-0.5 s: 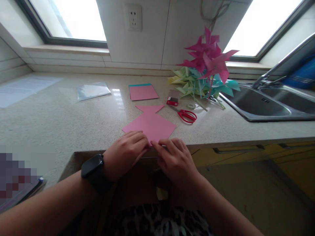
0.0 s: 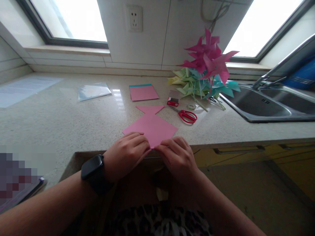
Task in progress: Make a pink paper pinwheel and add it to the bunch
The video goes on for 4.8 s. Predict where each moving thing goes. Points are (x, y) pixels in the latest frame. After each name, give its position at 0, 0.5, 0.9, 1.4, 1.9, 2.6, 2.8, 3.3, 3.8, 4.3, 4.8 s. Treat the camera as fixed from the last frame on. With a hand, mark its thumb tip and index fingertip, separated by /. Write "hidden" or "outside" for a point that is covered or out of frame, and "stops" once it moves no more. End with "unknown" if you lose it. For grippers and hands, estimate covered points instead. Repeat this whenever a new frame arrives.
left hand: (151, 149)/(150, 150) (151, 149)/(150, 150) (149, 148)/(148, 150) (148, 148)/(149, 149) (149, 154)/(152, 144) (148, 152)/(153, 137) stops
right hand: (158, 151)/(156, 149) (160, 149)/(155, 147) (160, 148)/(155, 147) (157, 150)/(155, 147) (157, 149)/(154, 147) (161, 155)/(156, 145) (161, 155)/(156, 144) (162, 156)/(157, 146) (161, 155)/(156, 143) (159, 154)/(155, 140) (157, 152)/(154, 138)

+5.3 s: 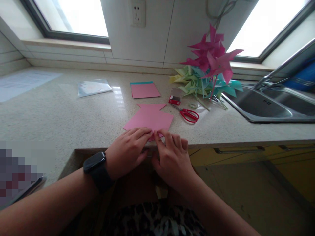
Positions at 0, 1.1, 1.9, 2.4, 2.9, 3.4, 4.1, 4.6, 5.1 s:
left hand: (147, 149)/(154, 135) (146, 150)/(153, 139) (147, 152)/(152, 137) (145, 150)/(147, 132) (143, 152)/(148, 132) (143, 152)/(148, 133) (141, 149)/(147, 122) (142, 150)/(148, 129) (144, 154)/(151, 138)
right hand: (156, 150)/(155, 132) (151, 153)/(152, 127) (156, 154)/(153, 135) (153, 155)/(152, 132) (148, 155)/(151, 130) (148, 154)/(150, 128) (144, 150)/(149, 122) (143, 151)/(147, 121) (147, 157)/(151, 129)

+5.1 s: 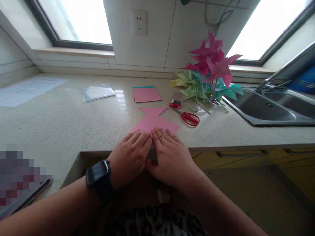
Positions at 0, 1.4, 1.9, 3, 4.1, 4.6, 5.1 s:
left hand: (146, 157)/(152, 141) (148, 153)/(152, 142) (148, 152)/(152, 139) (148, 153)/(153, 139) (149, 151)/(153, 137) (150, 152)/(153, 134) (149, 152)/(152, 133)
right hand: (149, 160)/(153, 133) (158, 159)/(157, 139) (156, 158)/(155, 136) (157, 159)/(155, 138) (157, 156)/(158, 134) (156, 155)/(158, 132) (156, 155)/(158, 130)

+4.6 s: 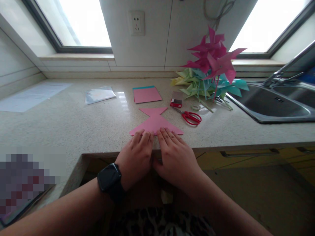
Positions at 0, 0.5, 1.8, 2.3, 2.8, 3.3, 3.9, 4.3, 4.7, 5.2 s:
left hand: (150, 153)/(153, 134) (149, 153)/(152, 133) (152, 155)/(154, 130) (150, 154)/(153, 128) (149, 160)/(154, 136) (150, 159)/(154, 136) (152, 158)/(153, 132) (154, 159)/(153, 130) (154, 157)/(153, 127) (157, 157)/(153, 123)
right hand: (156, 156)/(158, 132) (156, 155)/(158, 130) (155, 154)/(157, 126) (156, 154)/(157, 124) (158, 162)/(158, 132) (166, 155)/(161, 137) (162, 156)/(160, 133) (160, 155)/(161, 131) (159, 153)/(161, 127) (152, 152)/(160, 124)

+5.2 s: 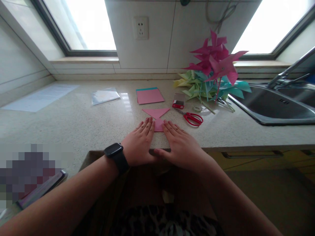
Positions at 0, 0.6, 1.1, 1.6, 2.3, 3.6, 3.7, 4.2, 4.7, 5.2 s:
left hand: (160, 156)/(155, 124) (165, 152)/(154, 118) (165, 148)/(154, 114) (165, 144)/(155, 115) (162, 156)/(157, 130) (163, 158)/(157, 129) (165, 159)/(157, 128) (167, 152)/(156, 123) (170, 151)/(156, 120) (169, 144)/(156, 120)
right hand: (154, 151)/(163, 124) (151, 142)/(164, 118) (152, 135)/(164, 116) (159, 140)/(164, 123) (154, 156)/(163, 128) unknown

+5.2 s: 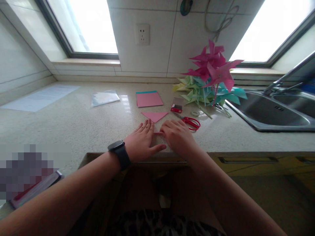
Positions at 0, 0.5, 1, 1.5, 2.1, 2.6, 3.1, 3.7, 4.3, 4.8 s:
pink paper sheet (rolled into a stick): (158, 134) (165, 138) (163, 136) (162, 134) (159, 133) (163, 134) (159, 132) stops
small clear tape roll: (195, 113) (195, 113) (195, 113) (195, 113) (195, 113) (195, 113) (195, 113) (199, 113) (199, 113) (167, 136)
left hand: (166, 148)/(155, 124) (167, 139)/(164, 145) (167, 136)/(165, 141) (166, 133)/(166, 138) (163, 131)/(162, 135) (166, 135)/(164, 140) (163, 131)/(162, 135) (164, 131)/(162, 135) (163, 132)/(163, 135) (161, 131)/(162, 133)
right hand: (163, 131)/(163, 134) (170, 133)/(170, 136) (176, 125)/(177, 126) (162, 132)/(163, 134) (177, 128)/(173, 124) (163, 133)/(164, 136) (174, 130)/(172, 128) (197, 114)/(194, 113) (195, 112)/(195, 113) (169, 134)/(173, 129)

